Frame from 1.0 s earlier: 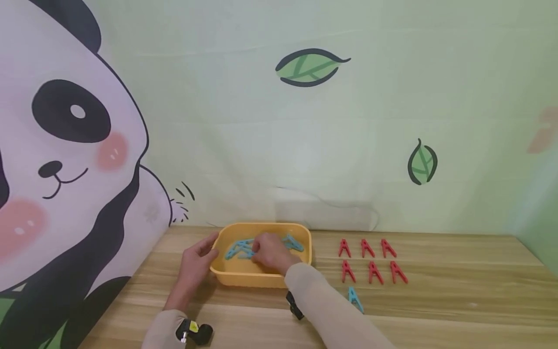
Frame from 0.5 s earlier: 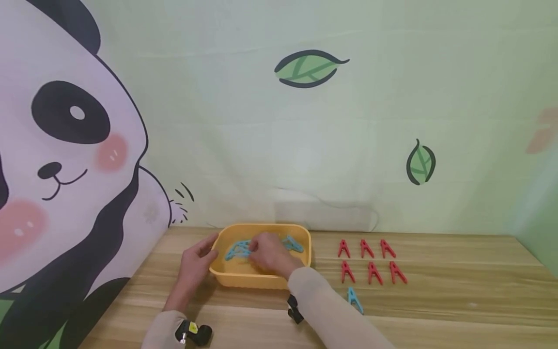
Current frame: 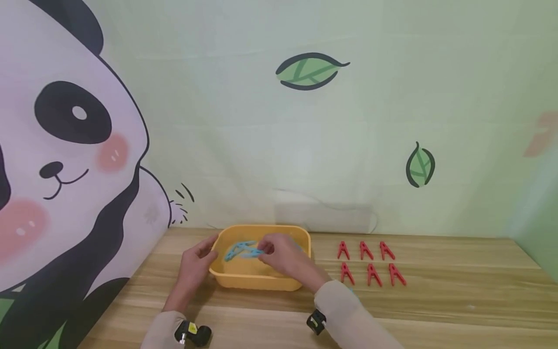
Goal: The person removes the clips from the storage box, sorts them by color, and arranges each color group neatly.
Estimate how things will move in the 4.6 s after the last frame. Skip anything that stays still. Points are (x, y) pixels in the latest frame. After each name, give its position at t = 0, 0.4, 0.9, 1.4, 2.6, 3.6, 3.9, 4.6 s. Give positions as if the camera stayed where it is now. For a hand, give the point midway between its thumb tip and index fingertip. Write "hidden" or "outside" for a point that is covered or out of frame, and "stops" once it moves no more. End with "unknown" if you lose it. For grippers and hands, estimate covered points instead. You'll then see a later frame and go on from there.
blue plastic clip: (254, 253) (276, 256) (308, 267) (345, 275) (380, 306) stops
right hand: (257, 249) (280, 251) (308, 261) (340, 267) (372, 290) (368, 286) (368, 285) (357, 269)

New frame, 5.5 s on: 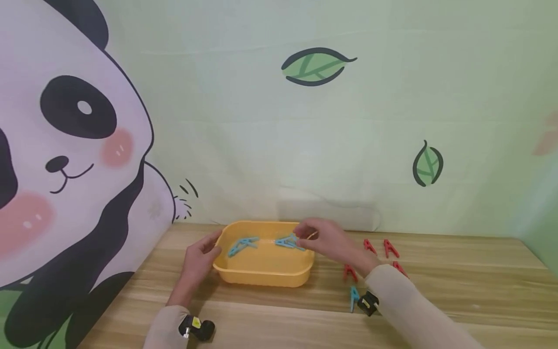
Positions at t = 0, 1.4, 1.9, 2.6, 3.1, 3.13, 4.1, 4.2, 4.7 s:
blue plastic clip: (295, 241) (280, 243) (279, 250) (278, 246) (307, 243) (311, 245) (381, 271) (385, 274) (406, 293)
right hand: (292, 235) (278, 239) (277, 242) (276, 241) (302, 240) (305, 241) (366, 267) (371, 269) (390, 282)

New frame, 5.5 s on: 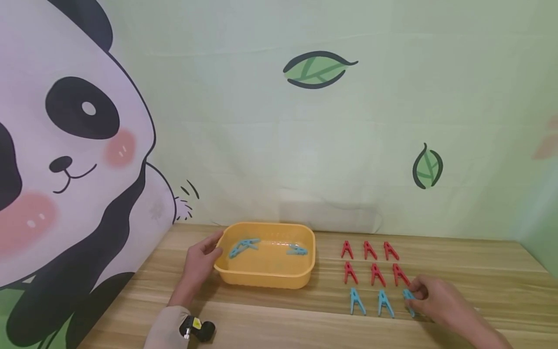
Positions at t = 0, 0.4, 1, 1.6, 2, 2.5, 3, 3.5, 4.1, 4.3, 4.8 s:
right hand: (394, 288) (393, 288) (392, 286) (358, 261) (320, 248) (275, 247) (254, 245) (247, 244) (241, 246) stops

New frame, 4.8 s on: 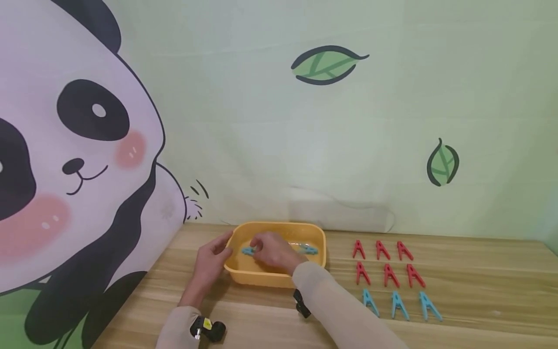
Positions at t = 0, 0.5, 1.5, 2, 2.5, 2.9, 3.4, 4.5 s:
blue plastic clip: (250, 251) (252, 252) (275, 242) (314, 252) (346, 280) (363, 310) (380, 333) (377, 337)
right hand: (252, 246) (254, 247) (279, 242) (313, 253) (341, 278) (357, 308) (369, 325) (362, 320)

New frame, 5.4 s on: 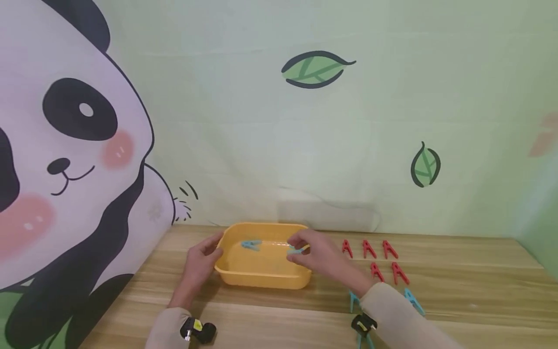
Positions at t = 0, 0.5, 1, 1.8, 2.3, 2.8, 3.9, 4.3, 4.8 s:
blue plastic clip: (251, 245) (251, 245) (251, 245) (252, 252) (256, 249) (272, 247) (352, 287) (374, 301) (388, 317)
right hand: (284, 245) (261, 240) (254, 239) (255, 244) (258, 242) (272, 244) (339, 283) (359, 293) (371, 309)

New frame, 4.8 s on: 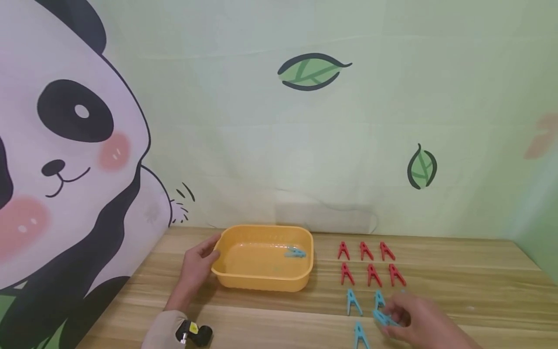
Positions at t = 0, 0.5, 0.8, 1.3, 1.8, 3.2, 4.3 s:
blue plastic clip: (385, 319) (388, 328) (389, 330) (390, 330) (389, 331) (389, 335) hidden
blue plastic clip: (296, 253) (296, 253) (296, 253) (296, 253) (296, 253) (296, 253) (283, 250)
right hand: (368, 311) (370, 318) (371, 316) (369, 312) (368, 312) (288, 239) (278, 244)

